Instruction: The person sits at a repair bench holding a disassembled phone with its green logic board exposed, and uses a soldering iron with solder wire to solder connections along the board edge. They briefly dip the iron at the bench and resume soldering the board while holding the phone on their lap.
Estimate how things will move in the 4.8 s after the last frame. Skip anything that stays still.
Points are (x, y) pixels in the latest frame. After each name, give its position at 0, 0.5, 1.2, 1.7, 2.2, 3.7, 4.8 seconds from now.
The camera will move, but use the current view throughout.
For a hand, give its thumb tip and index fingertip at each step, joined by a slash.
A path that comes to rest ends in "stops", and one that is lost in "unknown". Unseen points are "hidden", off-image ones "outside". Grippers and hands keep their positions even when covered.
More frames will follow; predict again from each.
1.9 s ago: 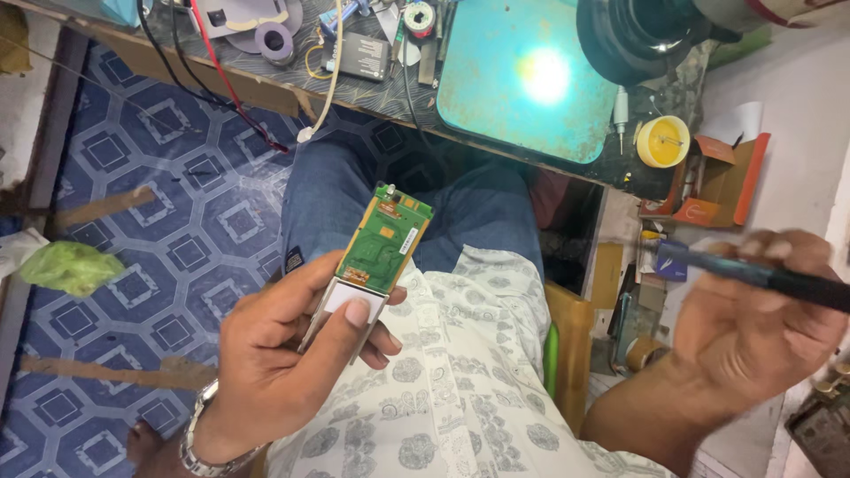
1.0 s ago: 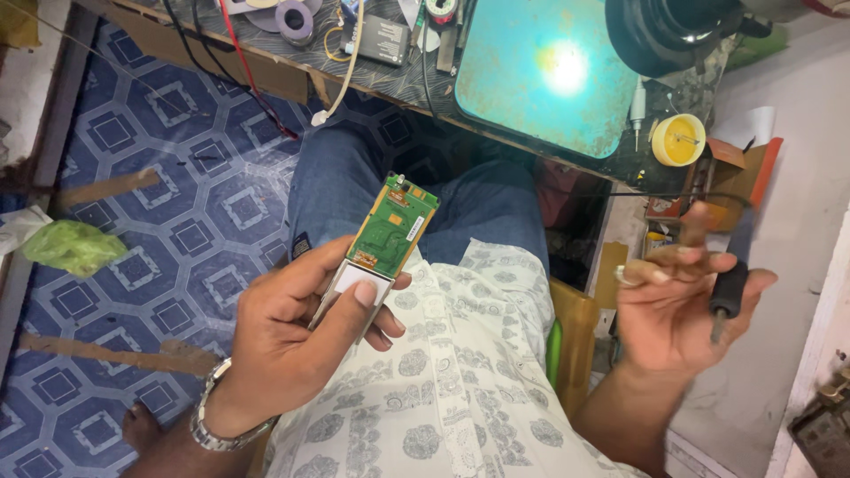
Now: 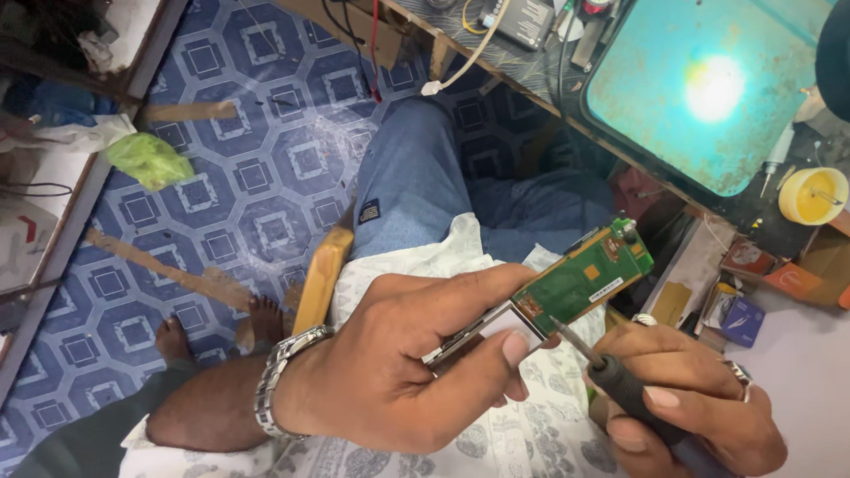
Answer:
green phone circuit board with screen: (543, 296) (553, 298) (559, 295) (559, 294) (562, 293) (567, 290) (570, 292)
left hand: (508, 345)/(552, 278) (521, 347)/(562, 279) (531, 344)/(563, 275) (528, 343)/(563, 274) (528, 342)/(564, 274) (532, 343)/(568, 274) (539, 341)/(571, 275)
right hand: (611, 420)/(673, 393) (608, 408)/(668, 388) (601, 413)/(665, 392) (615, 420)/(672, 391) (623, 423)/(693, 400) (612, 415)/(672, 396) (611, 413)/(666, 396)

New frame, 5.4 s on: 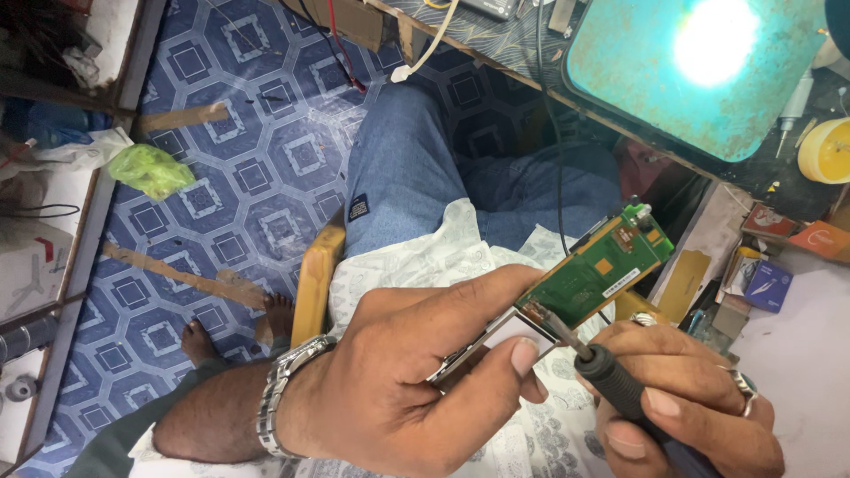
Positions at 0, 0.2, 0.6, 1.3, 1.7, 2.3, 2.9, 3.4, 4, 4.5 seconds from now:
dark-handled soldering iron: (634, 401) (633, 401) (638, 400) (637, 400) (638, 404) (641, 405) (640, 405) (638, 402) (657, 418) (640, 411)
right hand: (615, 408)/(669, 392) (612, 407)/(670, 389) (615, 409)/(671, 392) (613, 411)/(670, 393) (595, 401)/(669, 382) (615, 420)/(683, 391) (611, 420)/(677, 390) (609, 419)/(685, 392) (616, 435)/(708, 411) (602, 431)/(682, 406)

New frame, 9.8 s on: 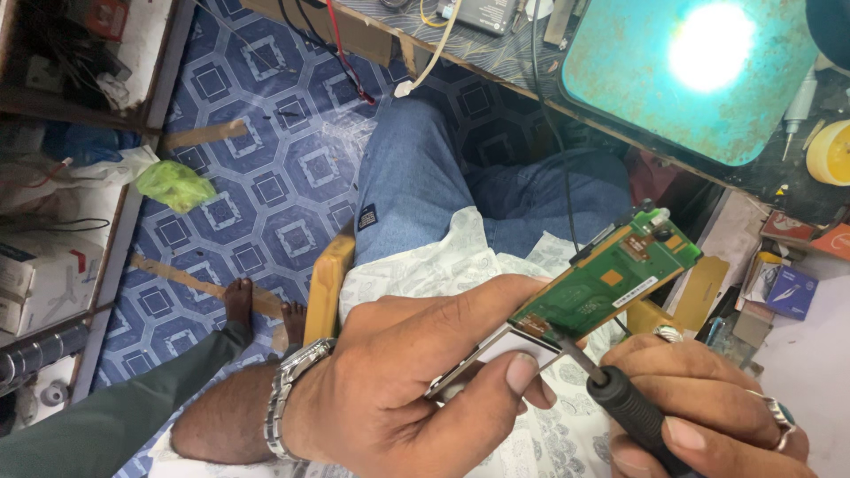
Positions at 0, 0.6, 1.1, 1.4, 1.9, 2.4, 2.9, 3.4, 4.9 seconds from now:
green phone circuit board with screen: (559, 305) (562, 310) (564, 311) (565, 311) (567, 311) (568, 311) (567, 310) (548, 281) (516, 163)
dark-handled soldering iron: (643, 421) (644, 420) (646, 422) (645, 422) (645, 421) (650, 420) (645, 422) (642, 399) (618, 255)
left hand: (516, 365)/(541, 277) (519, 369)/(549, 281) (520, 369)/(550, 281) (519, 371)/(549, 284) (520, 369)/(553, 283) (521, 368)/(553, 281) (521, 369)/(551, 281) (511, 336)/(540, 261) (498, 201)/(523, 158)
right hand: (604, 442)/(686, 420) (599, 443)/(679, 409) (605, 441)/(691, 411) (602, 437)/(686, 408) (602, 433)/(682, 402) (607, 443)/(690, 416) (606, 440)/(689, 413) (610, 414)/(688, 389) (606, 257)/(625, 239)

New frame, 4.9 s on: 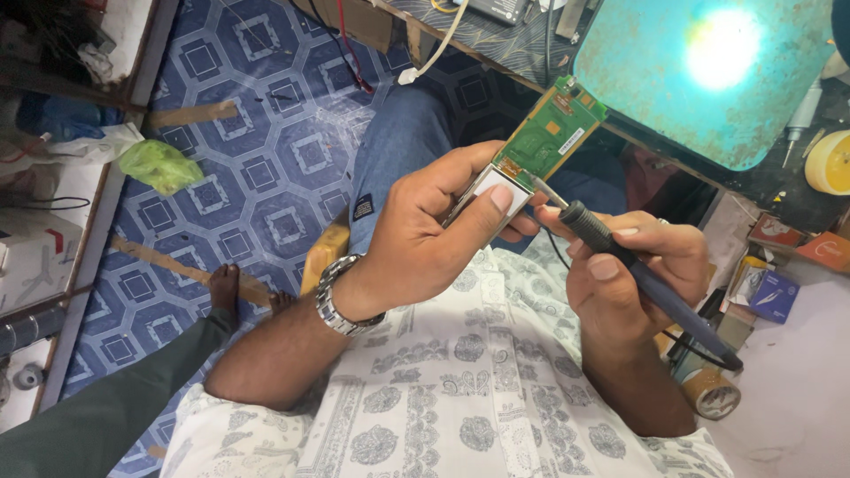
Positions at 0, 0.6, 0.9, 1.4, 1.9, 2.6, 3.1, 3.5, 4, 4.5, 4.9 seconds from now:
left hand: (503, 197)/(529, 153) (507, 206)/(533, 162) (507, 209)/(534, 164) (510, 208)/(537, 167) (512, 209)/(537, 174) (509, 209)/(535, 172) (510, 209)/(535, 171) (509, 210)/(537, 165) (510, 209)/(537, 169) (512, 208)/(536, 173) (509, 211)/(535, 166)
right hand: (607, 257)/(626, 239) (601, 269)/(628, 242) (605, 276)/(633, 247) stops

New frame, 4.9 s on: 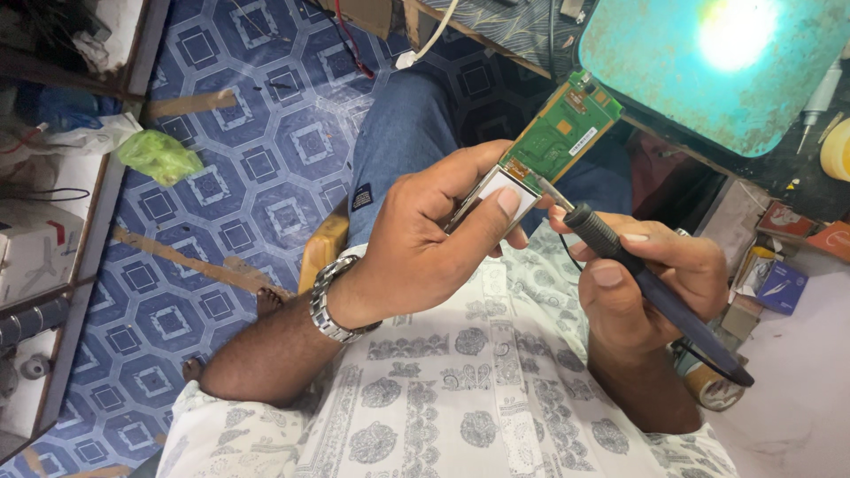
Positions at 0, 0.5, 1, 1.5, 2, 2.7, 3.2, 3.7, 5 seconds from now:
green phone circuit board with screen: (529, 157) (530, 158) (529, 159) (531, 159) (532, 160) (533, 176) (531, 180) (534, 187) (534, 187)
dark-handled soldering iron: (624, 260) (622, 257) (622, 258) (622, 257) (623, 257) (634, 267) (632, 271) (627, 280) (622, 279)
left hand: (511, 199)/(538, 153) (511, 203)/(539, 158) (514, 202)/(538, 162) (513, 202)/(539, 164) (517, 202)/(544, 164) (513, 217)/(536, 177) (513, 224)/(539, 181) (517, 233)/(543, 190) (513, 232)/(537, 181)
right hand: (609, 266)/(641, 237) (609, 266)/(641, 236) (607, 265)/(640, 236) (609, 265)/(640, 236) (608, 266)/(640, 236) (634, 289)/(659, 245) (636, 295)/(656, 250) (630, 296)/(649, 260) (623, 292)/(644, 255)

